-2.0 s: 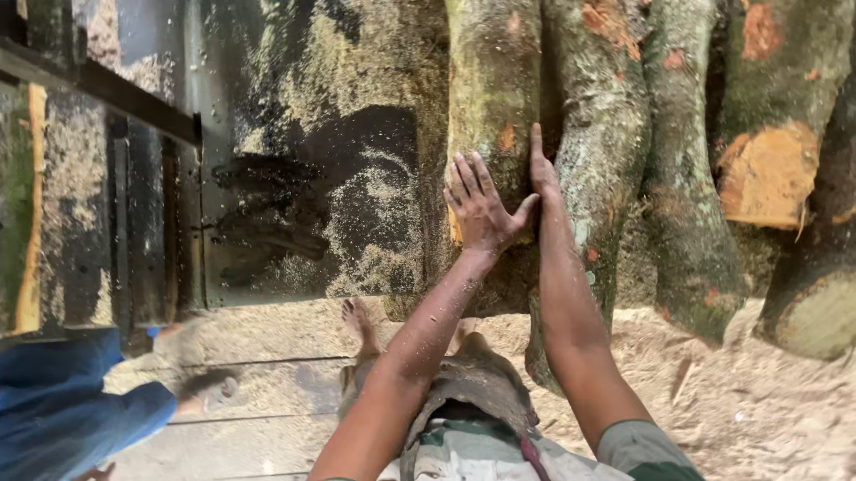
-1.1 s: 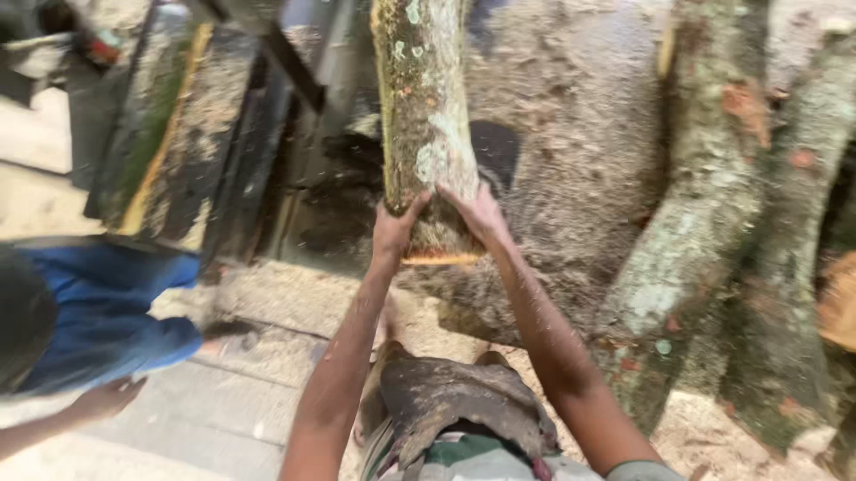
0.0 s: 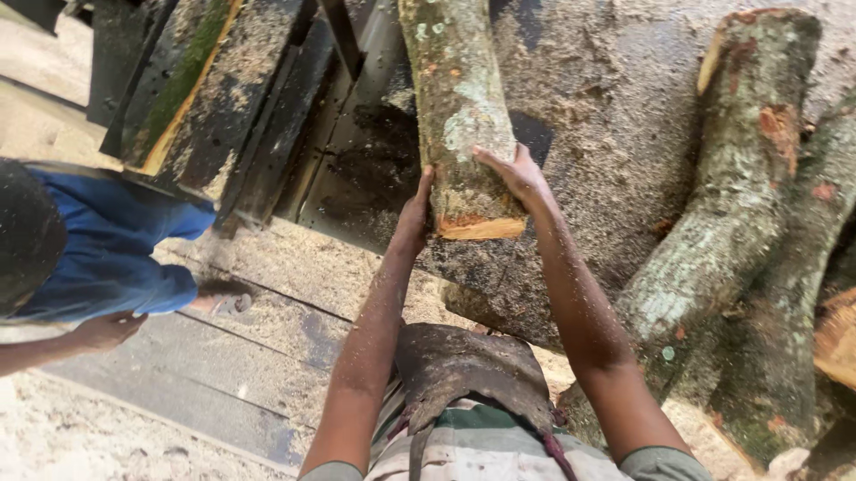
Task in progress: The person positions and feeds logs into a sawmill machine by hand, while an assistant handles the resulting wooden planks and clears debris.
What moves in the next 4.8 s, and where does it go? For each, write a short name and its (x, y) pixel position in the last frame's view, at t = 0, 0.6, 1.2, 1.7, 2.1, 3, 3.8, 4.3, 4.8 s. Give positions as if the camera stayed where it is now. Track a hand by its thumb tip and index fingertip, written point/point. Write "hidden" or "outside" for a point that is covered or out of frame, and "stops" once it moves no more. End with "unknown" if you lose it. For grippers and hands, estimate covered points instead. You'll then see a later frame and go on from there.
mossy bark-covered log: (461, 107) (443, 130) (414, 136) (405, 128) (409, 141) (418, 177) (416, 168) (432, 178) (441, 191)
wide dark wooden guide block: (284, 131) (284, 131) (256, 100) (222, 112) (203, 36) (186, 44) stops
narrow dark wooden strip: (255, 140) (255, 140) (211, 132) (164, 109) (125, 29) (107, 27) stops
left hand: (431, 177)/(433, 195) (295, 238)/(222, 242) (306, 201)/(247, 189) (259, 186)/(230, 186) (223, 142)/(164, 104) (352, 245)/(347, 258) (353, 244)/(384, 260) (383, 249)/(409, 274) (380, 245)/(414, 268)
right hand: (480, 154)/(520, 146) (465, 198)/(506, 182) (427, 263)/(473, 231) (400, 240)/(459, 223) (394, 257)/(454, 240) (400, 272)/(459, 271) (406, 264)/(466, 260) (445, 263)/(478, 265) (454, 260)/(479, 263)

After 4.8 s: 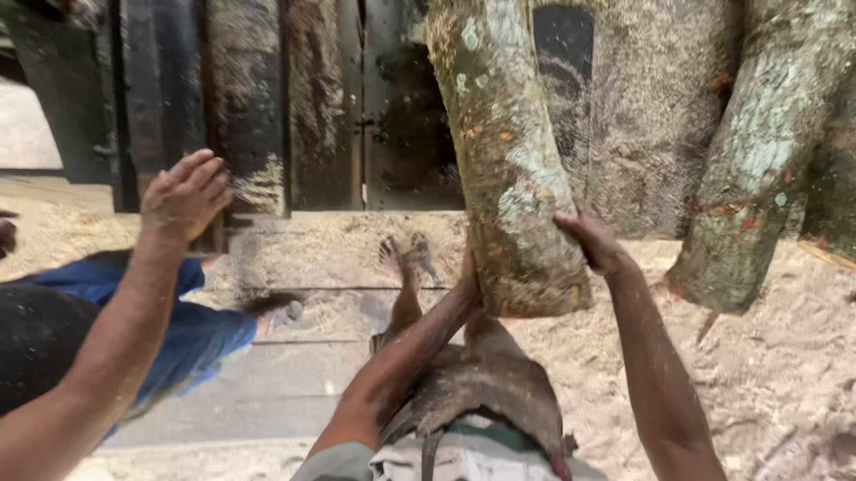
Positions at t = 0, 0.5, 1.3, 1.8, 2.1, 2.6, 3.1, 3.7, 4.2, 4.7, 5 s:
mossy bark-covered log: (508, 147) (426, 189) (435, 211) (436, 196) (436, 199) (440, 191) (433, 183) (462, 140) (464, 79) (478, 47) (478, 23)
left hand: (471, 227)/(505, 234) (387, 290)/(420, 286) (398, 329)/(425, 324) (401, 311)/(426, 307) (402, 312)/(428, 307) (400, 307)/(430, 304) (406, 287)/(438, 286) (449, 253)/(447, 257) (461, 185)/(452, 201) (435, 151)/(440, 143) (425, 117)/(422, 104)
right hand: (557, 216)/(564, 203) (466, 297)/(494, 267) (485, 330)/(503, 299) (490, 317)/(505, 282) (490, 316)/(503, 281) (498, 308)/(508, 273) (489, 287)/(504, 248) (512, 238)/(526, 208) (528, 168)/(525, 139) (540, 96)/(526, 90) (541, 47)/(535, 39)

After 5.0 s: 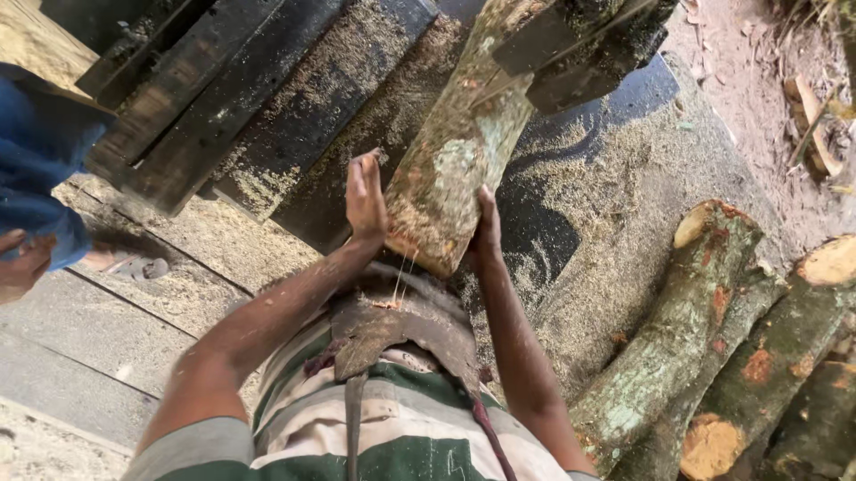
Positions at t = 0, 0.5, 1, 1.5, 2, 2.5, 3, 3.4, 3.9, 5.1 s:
mossy bark-covered log: (457, 140) (471, 118) (473, 111) (541, 83) (568, 26) (504, 154) (378, 286) (290, 295) (225, 306) (301, 232)
half log with pale sawn face: hidden hidden hidden hidden (615, 51) (546, 214) (466, 334) stops
left hand: (370, 163)/(377, 154) (361, 106)/(371, 93) (320, 240)/(316, 208) (218, 283)/(212, 260) (198, 220)/(201, 210) (219, 279)/(224, 264) (167, 347)/(176, 334) (214, 374)/(224, 365) (135, 445)/(146, 417) (206, 373)/(203, 300)
right hand: (484, 192)/(484, 187) (506, 129)/(503, 125) (528, 91)/(517, 81) (565, 107)/(594, 76) (572, 110)/(597, 100) (457, 195)/(496, 175) (311, 339)/(361, 327) (227, 369)/(273, 351) (142, 434)/(200, 396) (218, 349)/(264, 328)

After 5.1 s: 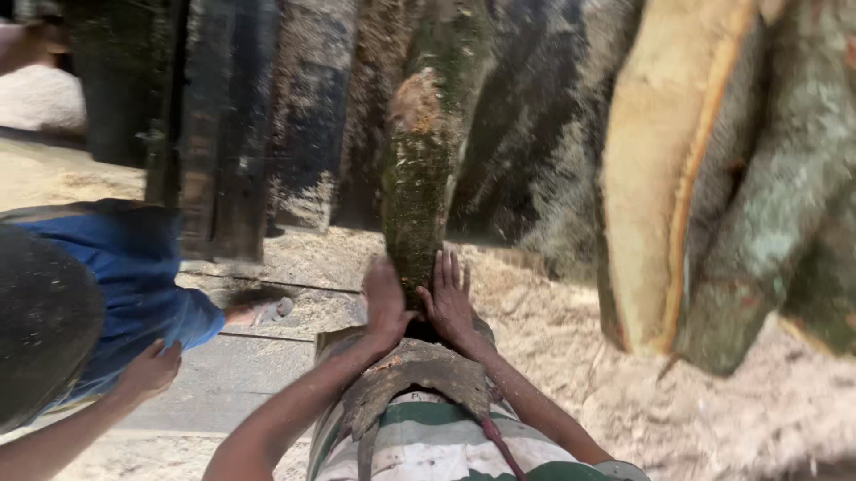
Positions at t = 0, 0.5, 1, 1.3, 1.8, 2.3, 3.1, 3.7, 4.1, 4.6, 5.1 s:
mossy bark-covered log: (428, 147) (442, 85) (438, 68) (440, 83) (430, 64) (457, 25) (457, 25) (439, 203) (377, 256) (379, 180) (400, 99)
wide dark wooden guide block: (245, 134) (245, 134) (245, 134) (245, 134) (245, 134) (235, 129) (360, 118) (347, 129) stops
left hand: (425, 309)/(388, 255) (440, 235)/(410, 169) (447, 199)/(413, 138) (444, 222)/(420, 177) (442, 156)/(404, 116) (280, 227)/(211, 220) (379, 256)/(301, 241) (388, 328)/(385, 317) (361, 385)/(363, 377) (366, 317)/(335, 298) (355, 243)/(366, 206)
right hand: (424, 284)/(447, 251) (439, 206)/(461, 173) (450, 164)/(472, 130) (450, 204)/(468, 171) (449, 118)/(468, 85) (424, 127)/(424, 110) (370, 161)/(392, 130) (400, 252)/(451, 234) (360, 318)/(392, 283) (364, 245)/(400, 215) (372, 210)/(393, 180)

